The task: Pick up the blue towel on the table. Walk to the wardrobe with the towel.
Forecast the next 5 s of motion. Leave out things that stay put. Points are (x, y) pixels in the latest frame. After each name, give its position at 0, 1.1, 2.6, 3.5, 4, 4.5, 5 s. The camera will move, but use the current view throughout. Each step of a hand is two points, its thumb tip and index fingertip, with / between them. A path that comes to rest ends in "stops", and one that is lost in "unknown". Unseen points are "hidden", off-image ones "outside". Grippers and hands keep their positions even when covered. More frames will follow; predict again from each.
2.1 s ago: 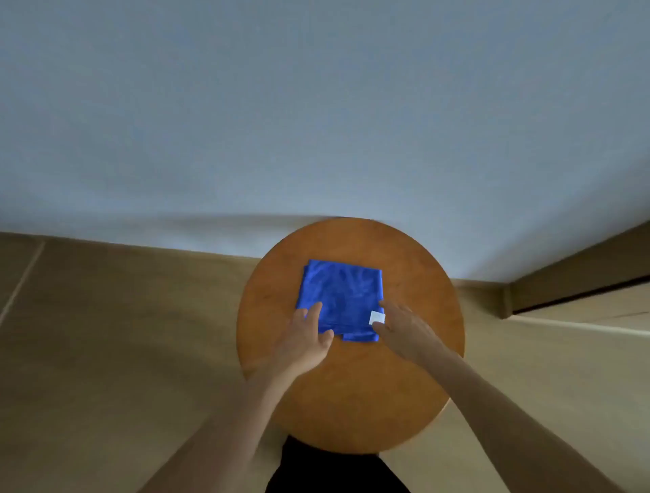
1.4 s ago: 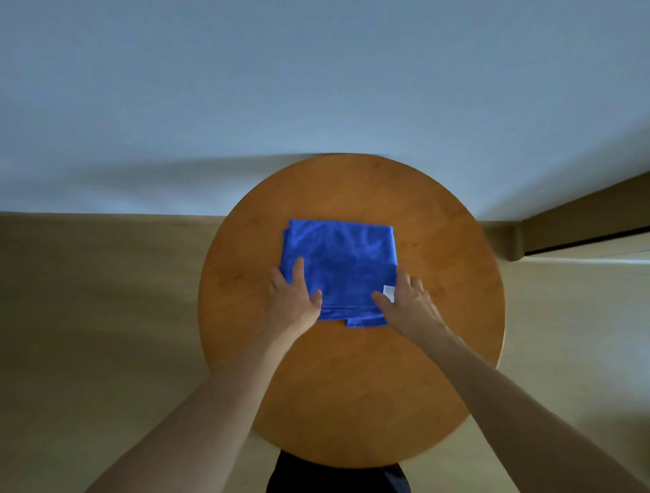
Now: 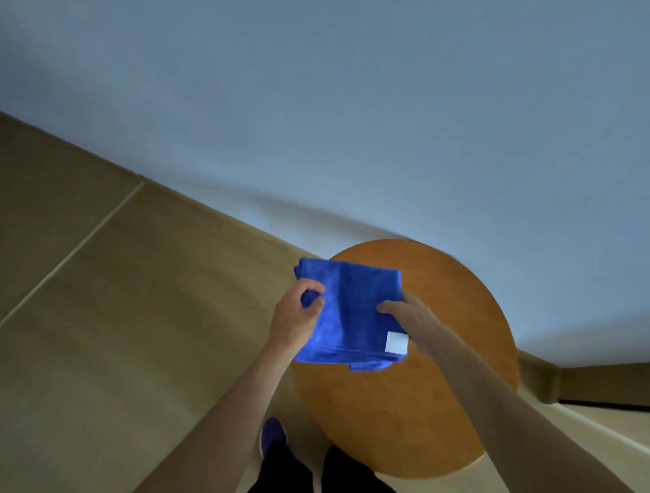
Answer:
blue towel: (351, 313) outside outside outside outside outside outside
left hand: (320, 300)/(326, 292) outside outside outside outside outside outside
right hand: (378, 309)/(378, 304) outside outside outside outside outside outside

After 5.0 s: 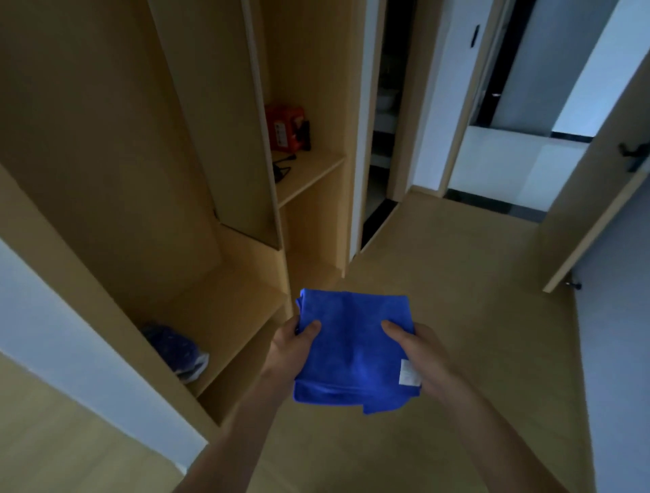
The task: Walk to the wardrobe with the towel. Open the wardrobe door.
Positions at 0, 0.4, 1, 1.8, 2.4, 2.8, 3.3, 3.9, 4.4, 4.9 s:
blue towel: (354, 349) (354, 293) (316, 243) (325, 206) (296, 192) (279, 184) (275, 176) (290, 173) (314, 177) (335, 179)
tall framed mirror: (213, 102) (213, 102) (213, 102) (213, 102) (213, 102) (213, 102) (212, 72) (216, 73) (235, 76) (256, 77)
left hand: (317, 319)/(323, 315) (322, 272)/(324, 273) (285, 234)/(288, 234) (299, 197)/(297, 200) (267, 181)/(267, 184) (250, 161)/(247, 161) (254, 148)/(262, 135) (270, 135)/(266, 130) (294, 139)/(293, 144) (314, 143)/(315, 149)
right hand: (381, 320)/(378, 327) (371, 265)/(369, 274) (330, 221)/(328, 228) (327, 185)/(326, 192) (303, 172)/(302, 173) (295, 170)/(292, 171) (270, 137)/(265, 128) (270, 135)/(262, 131) (289, 137)/(286, 140) (312, 140)/(309, 142)

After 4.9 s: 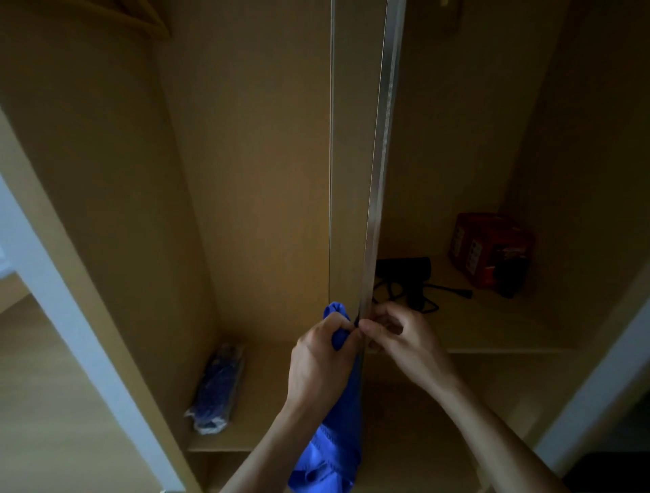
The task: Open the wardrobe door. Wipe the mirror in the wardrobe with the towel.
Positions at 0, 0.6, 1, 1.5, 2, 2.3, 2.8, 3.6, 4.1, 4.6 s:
blue towel: (337, 419) (350, 467) (359, 466) (407, 446) (429, 429) (436, 425) (437, 408) (389, 342) (318, 271) (307, 254)
tall framed mirror: (353, 193) (363, 215) (365, 214) (382, 197) (376, 191) (371, 189) (364, 194) (353, 188) stops
left hand: (359, 327)/(356, 338) (378, 364)/(371, 376) (386, 362)/(382, 373) (437, 352)/(445, 345) (451, 337)/(455, 320) (457, 335)/(461, 311) (460, 332)/(456, 299) (393, 267)/(383, 230) (269, 190)/(279, 162) (257, 193)/(278, 187)
right hand: (361, 320)/(361, 319) (373, 354)/(376, 351) (385, 353)/(384, 348) (439, 327)/(432, 327) (454, 310)/(444, 312) (457, 306)/(445, 310) (457, 314)/(451, 301) (421, 279)/(409, 286) (369, 250)/(351, 246) (358, 199)/(355, 189)

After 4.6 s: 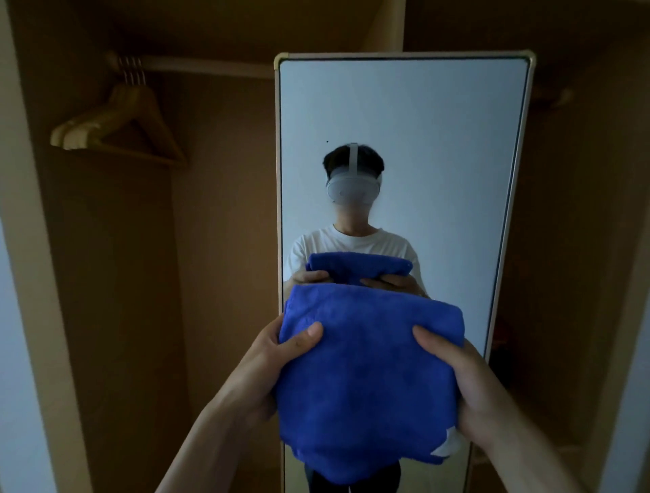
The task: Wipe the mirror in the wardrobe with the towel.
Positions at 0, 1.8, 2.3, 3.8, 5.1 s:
blue towel: (368, 378) hidden (414, 181) (338, 83) (406, 123)
tall framed mirror: (388, 320) (388, 320) (393, 257) (401, 252) (389, 264)

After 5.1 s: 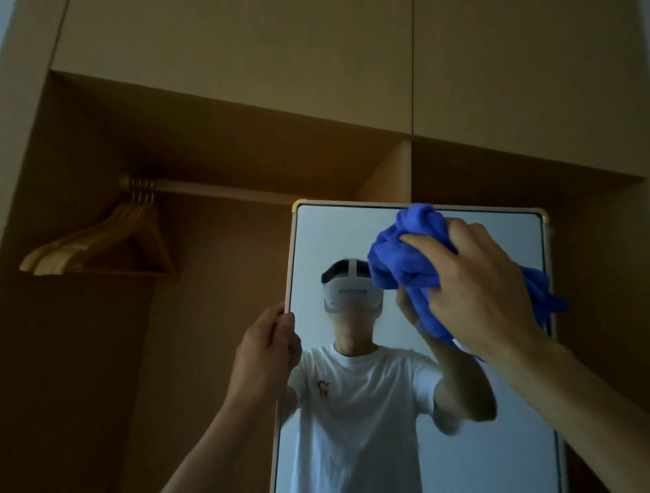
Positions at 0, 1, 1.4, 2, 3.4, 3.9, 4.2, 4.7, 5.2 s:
blue towel: (432, 266) (453, 284) (446, 285) (446, 289) (357, 239) (361, 247) (370, 308) (404, 303) (428, 272)
tall framed mirror: (418, 432) (386, 425) (384, 425) (388, 423) (395, 407) (393, 414) (386, 414) (380, 416) (371, 411)
left hand: (288, 312)/(301, 328) (285, 309)/(297, 322) (284, 309)/(295, 322) (286, 311)/(292, 330) (284, 316)/(294, 318) (284, 319)/(294, 318) (284, 319)/(292, 328) (287, 318)/(292, 344) (285, 318)/(293, 337)
right hand: (428, 283)/(416, 236) (446, 295)/(437, 255) (443, 294)/(435, 254) (443, 293)/(433, 256) (347, 244)/(328, 219) (355, 246)/(334, 226) (370, 329)/(340, 299) (406, 325)/(380, 294) (423, 276)/(404, 251)

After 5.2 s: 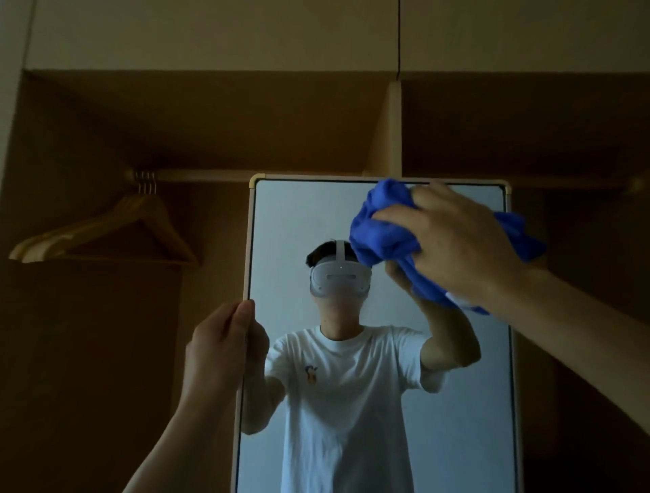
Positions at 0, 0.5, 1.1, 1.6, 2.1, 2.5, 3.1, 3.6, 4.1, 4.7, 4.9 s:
blue towel: (416, 242) (430, 243) (456, 254) (488, 247) (513, 222) (511, 286) (499, 379) (483, 404) (471, 389) (443, 385) (454, 286)
tall framed mirror: (378, 407) (381, 416) (380, 416) (376, 419) (375, 420) (373, 427) (374, 446) (375, 450) (377, 450) (377, 446) (378, 445)
left hand: (246, 301)/(258, 322) (243, 300)/(259, 311) (244, 305)/(260, 314) (245, 307)/(257, 305) (245, 309)/(259, 317) (245, 312)/(254, 309) (242, 352)/(247, 335) (237, 356)/(244, 339) (239, 360)/(250, 350) (239, 360)/(241, 342) (236, 363)/(242, 344)
right hand: (411, 247)/(383, 217) (421, 247)/(392, 220) (447, 266)/(423, 225) (484, 252)/(457, 212) (504, 211)/(482, 177) (519, 299)/(484, 260) (509, 408)/(471, 361) (491, 426)/(444, 396) (481, 402)/(435, 379) (439, 396)/(400, 380) (444, 287)/(422, 251)

